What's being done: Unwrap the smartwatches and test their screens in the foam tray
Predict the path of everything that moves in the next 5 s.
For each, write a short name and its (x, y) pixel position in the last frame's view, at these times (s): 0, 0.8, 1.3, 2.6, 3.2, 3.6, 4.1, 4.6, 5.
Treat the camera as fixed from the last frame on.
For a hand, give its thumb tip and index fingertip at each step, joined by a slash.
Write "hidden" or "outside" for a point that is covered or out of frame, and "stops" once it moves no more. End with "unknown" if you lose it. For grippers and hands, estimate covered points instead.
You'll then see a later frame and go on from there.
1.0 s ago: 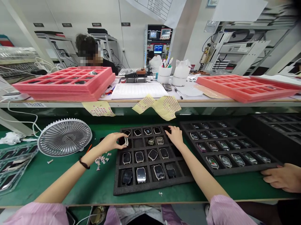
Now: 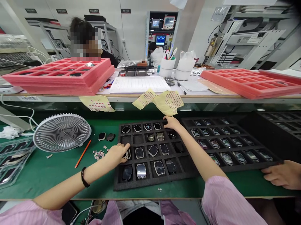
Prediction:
stack of silver smartwatches: (127, 154) (127, 155) (138, 150) (129, 160) (129, 163) (130, 163) (129, 162) (135, 163) (135, 161)
left hand: (122, 159)/(128, 148) (124, 158)/(135, 148) (135, 155)/(141, 147) (133, 167)/(133, 149) (134, 171)/(131, 152) (135, 171)/(132, 153) (134, 169)/(131, 152) (131, 164)/(139, 150) (119, 158)/(120, 149)
right hand: (165, 127)/(163, 120) (165, 127)/(163, 120) (165, 127)/(163, 120) (165, 127)/(164, 121) (165, 126)/(164, 121) (165, 126)/(164, 121) (163, 127)/(164, 119) (129, 166)/(129, 148) (132, 157)/(130, 152)

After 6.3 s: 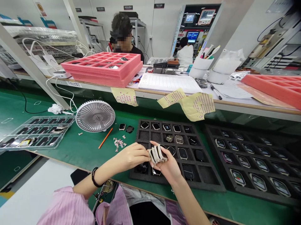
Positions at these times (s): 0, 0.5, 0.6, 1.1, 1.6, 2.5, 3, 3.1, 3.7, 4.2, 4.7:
stack of silver smartwatches: (158, 155) (153, 165) (152, 167) (150, 161) (152, 159) (151, 168) (145, 176) (147, 173) (151, 166) (161, 155) (151, 162)
left hand: (147, 160)/(152, 163) (146, 176)/(143, 169) (145, 177)/(140, 169) (125, 143)/(126, 142) (121, 139)/(122, 140) (146, 174)/(144, 167) (139, 167)/(135, 159) (130, 146)/(128, 146) (128, 136)/(124, 138) (151, 145)/(147, 145) (146, 143)/(144, 144)
right hand: (159, 147)/(150, 142) (152, 158)/(144, 150) (149, 161)/(142, 152) (148, 155)/(142, 146) (154, 150)/(144, 146) (149, 159)/(141, 160) (144, 166)/(135, 168) (147, 164)/(136, 159) (151, 157)/(144, 149) (163, 151)/(166, 137) (153, 159)/(154, 145)

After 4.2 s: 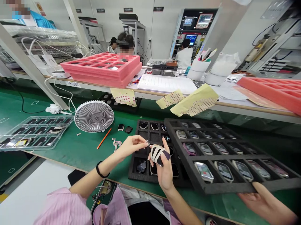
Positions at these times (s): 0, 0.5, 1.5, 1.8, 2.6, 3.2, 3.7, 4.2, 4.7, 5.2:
stack of silver smartwatches: (159, 155) (150, 163) (162, 166) (166, 162) (159, 158) (150, 167) (149, 170) (150, 172) (152, 175) (160, 155)
left hand: (149, 145)/(146, 145) (145, 143)/(142, 144) (155, 156)/(159, 155) (156, 163)/(163, 159) (124, 146)/(124, 146) (143, 164)/(149, 165) (144, 165)/(152, 168) (147, 166)/(151, 170) (154, 169)/(155, 160) (152, 158)/(164, 148)
right hand: (161, 151)/(165, 137) (151, 159)/(153, 145) (163, 169)/(173, 149) (166, 166)/(177, 149) (160, 155)/(165, 140) (150, 154)/(139, 156) (150, 156)/(142, 168) (147, 160)/(141, 178) (152, 162)/(143, 171) (154, 153)/(165, 136)

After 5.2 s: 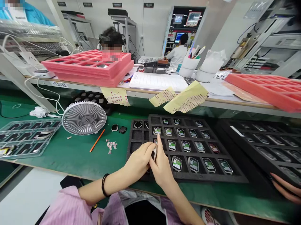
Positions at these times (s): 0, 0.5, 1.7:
stack of silver smartwatches: (155, 154) (148, 152) (167, 155)
left hand: (147, 157)/(158, 147) (149, 156)/(154, 146) (145, 151)/(138, 144)
right hand: (149, 153)/(158, 134) (147, 157)/(157, 134) (163, 156)/(160, 145)

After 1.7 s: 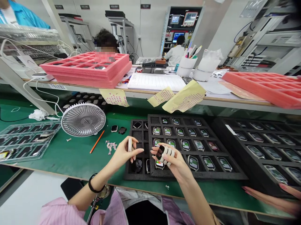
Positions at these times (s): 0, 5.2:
stack of silver smartwatches: (166, 154) (251, 201)
right hand: (163, 155)/(159, 145) (259, 199)/(248, 186)

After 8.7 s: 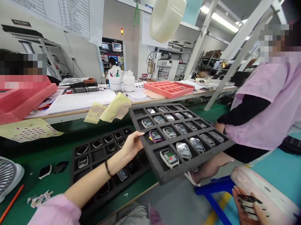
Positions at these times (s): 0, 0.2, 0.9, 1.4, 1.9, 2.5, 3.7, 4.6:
stack of silver smartwatches: (252, 207) (226, 196) (151, 166) (87, 172) (79, 180) hidden hidden hidden
black foam tray of lit smartwatches: (178, 133) (182, 125) stops
left hand: (143, 135)/(146, 132) (158, 126)/(159, 124) (138, 177)/(144, 152) (93, 176)/(92, 162) (88, 182)/(87, 167) (105, 176)/(110, 162) unknown

